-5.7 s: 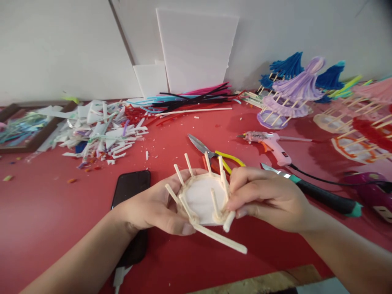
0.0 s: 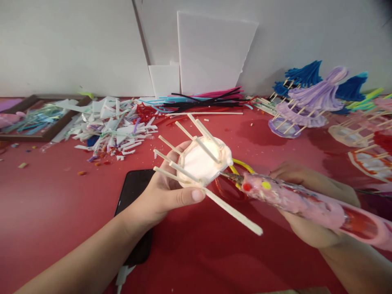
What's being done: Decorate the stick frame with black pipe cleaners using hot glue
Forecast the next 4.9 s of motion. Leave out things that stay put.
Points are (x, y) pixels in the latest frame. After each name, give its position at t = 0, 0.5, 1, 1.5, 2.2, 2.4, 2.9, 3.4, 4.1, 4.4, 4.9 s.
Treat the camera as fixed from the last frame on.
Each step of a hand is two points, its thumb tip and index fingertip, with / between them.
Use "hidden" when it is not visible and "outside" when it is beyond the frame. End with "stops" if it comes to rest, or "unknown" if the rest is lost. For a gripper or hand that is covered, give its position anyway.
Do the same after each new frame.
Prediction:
round white base with sticks and cream pipe cleaner: (202, 161) (201, 160) (200, 160) (195, 158) (206, 167) (207, 169) (210, 172) (212, 175) (216, 185) (212, 175) (216, 168)
pink hot glue gun: hidden hidden (275, 148) (271, 156) stops
left hand: (208, 192)/(197, 140) (207, 192)/(195, 138) (207, 186)/(193, 139) (209, 178)/(187, 145) (218, 195)/(201, 150) (217, 198)/(200, 153) (216, 201)/(203, 156) (217, 206)/(206, 159) (216, 214)/(221, 177) (222, 207)/(211, 164) (222, 201)/(208, 155)

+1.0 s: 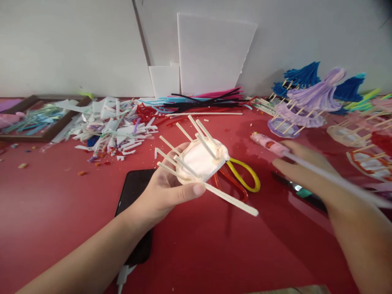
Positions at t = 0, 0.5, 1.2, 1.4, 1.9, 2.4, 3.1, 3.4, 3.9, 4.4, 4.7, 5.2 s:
round white base with sticks and cream pipe cleaner: (200, 160) (195, 158) (206, 167) (208, 169) (210, 172) (212, 175) (216, 185) (213, 175) (216, 168) (214, 165) (211, 165) (211, 166)
pink hot glue gun: (274, 148) (271, 157) stops
left hand: (207, 186)/(193, 139) (210, 178)/(187, 145) (218, 195)/(201, 150) (217, 197)/(200, 153) (217, 201)/(203, 156) (217, 205)/(207, 159) (216, 213)/(221, 177) (222, 207)/(211, 164) (222, 201)/(208, 155) (224, 187)/(214, 159) (225, 187)/(211, 158) (225, 190)/(210, 158)
right hand: (274, 157)/(271, 151) (234, 189)/(231, 188) (243, 180)/(239, 185) (241, 180)/(241, 187) (241, 181)/(242, 189) (236, 188)/(242, 180) (240, 197)/(236, 191) (231, 188)/(226, 186) (237, 184)/(233, 180) (231, 177)/(226, 172) (226, 182)/(222, 175) (225, 187)/(222, 178)

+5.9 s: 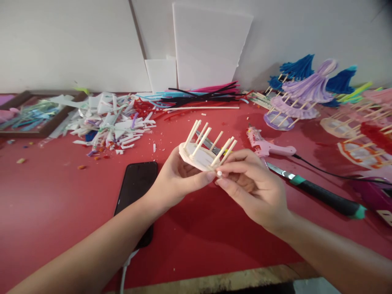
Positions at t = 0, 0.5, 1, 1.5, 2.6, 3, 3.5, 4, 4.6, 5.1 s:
round white base with sticks and cream pipe cleaner: (203, 154) (205, 157) (207, 159) (203, 158) (201, 157) (201, 163) (213, 162) (214, 168) (213, 172) (212, 173)
left hand: (218, 174)/(205, 153) (223, 177)/(217, 163) (223, 184)/(207, 155) (223, 184)/(210, 157) (219, 189)/(203, 146) (224, 196)/(198, 142) (216, 199)/(204, 138) (216, 208)/(206, 140) (219, 213)/(206, 149) (224, 217)/(212, 151)
right hand: (222, 179)/(217, 172) (220, 176)/(216, 173) (222, 182)/(219, 185) (228, 189)/(228, 191) (227, 185)/(228, 183) (225, 190)/(219, 188) (236, 183)/(231, 184) (247, 182)/(234, 190) (243, 186)/(233, 191) (243, 190)/(231, 193)

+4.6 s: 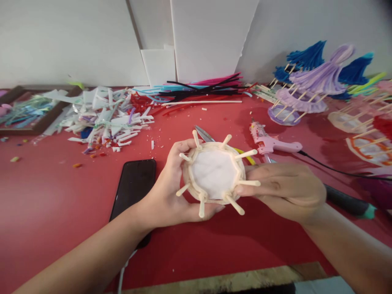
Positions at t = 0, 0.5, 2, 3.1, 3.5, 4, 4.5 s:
round white base with sticks and cream pipe cleaner: (214, 171) (213, 173) (204, 163) (207, 162) (209, 163) (211, 165) (207, 160)
left hand: (220, 214)/(206, 146) (225, 221)/(213, 149) (221, 197)/(203, 143) (222, 192)/(201, 143) (222, 201)/(209, 145) (224, 205)/(213, 144) (222, 193)/(208, 137)
right hand: (247, 186)/(236, 192) (247, 190)/(234, 195) (235, 183)/(238, 174) (236, 183)/(238, 186) (234, 187)/(235, 190) (236, 189)/(238, 192) (235, 177)/(237, 179)

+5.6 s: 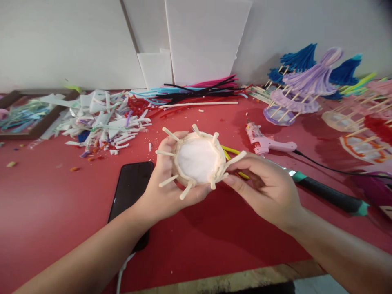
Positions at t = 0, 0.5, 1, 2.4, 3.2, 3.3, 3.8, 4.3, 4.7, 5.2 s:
round white base with sticks and cream pipe cleaner: (198, 159) (179, 147) (160, 140) (165, 140) (162, 141) (160, 140) (159, 140) (160, 142) (165, 143) (170, 145)
scissors with yellow and red handles: (227, 152) (220, 152) (238, 154) (224, 164) (231, 159) (232, 159) (231, 163) (231, 162) (235, 162) (235, 165)
left hand: (213, 187)/(192, 141) (201, 166)/(167, 131) (175, 148)/(149, 130) (175, 146)/(166, 150) (177, 151)/(150, 132) (177, 150)/(146, 129) (179, 152)/(143, 127) (181, 155)/(143, 128) (183, 158)/(152, 128) (184, 160)/(158, 133)
right hand: (227, 172)/(225, 173) (243, 177)/(238, 169) (226, 179)/(243, 177) (220, 176)/(235, 169) (222, 174)/(240, 174) (221, 174)/(243, 176) (221, 179)/(244, 182) (224, 174)/(236, 166) (227, 171)/(242, 166) (224, 175)/(238, 173)

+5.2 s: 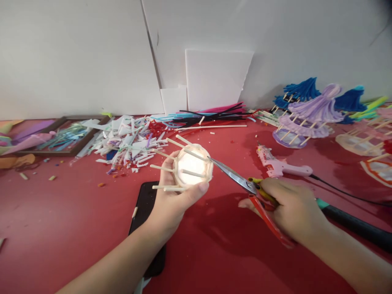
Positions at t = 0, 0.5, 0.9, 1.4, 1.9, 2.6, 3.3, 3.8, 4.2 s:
round white base with sticks and cream pipe cleaner: (192, 167) (196, 166) (214, 178) (225, 196) (223, 188) (224, 189) (233, 170) (246, 160) (246, 160)
scissors with yellow and red handles: (252, 188) (239, 178) (236, 183) stops
left hand: (205, 181)/(181, 155) (210, 182)/(182, 150) (227, 204)/(206, 159) (235, 235)/(221, 173) (234, 216)/(217, 170) (236, 223)/(219, 170) (232, 210)/(212, 160) (139, 212)/(131, 208) (134, 171)/(133, 158)
right hand: (242, 198)/(256, 196) (239, 192)/(247, 188) (251, 188)/(247, 179) (247, 208)/(243, 207) (245, 211)/(236, 190) (240, 209)/(230, 206) (251, 187)/(245, 182) (260, 177)/(254, 174) (262, 176)/(253, 172)

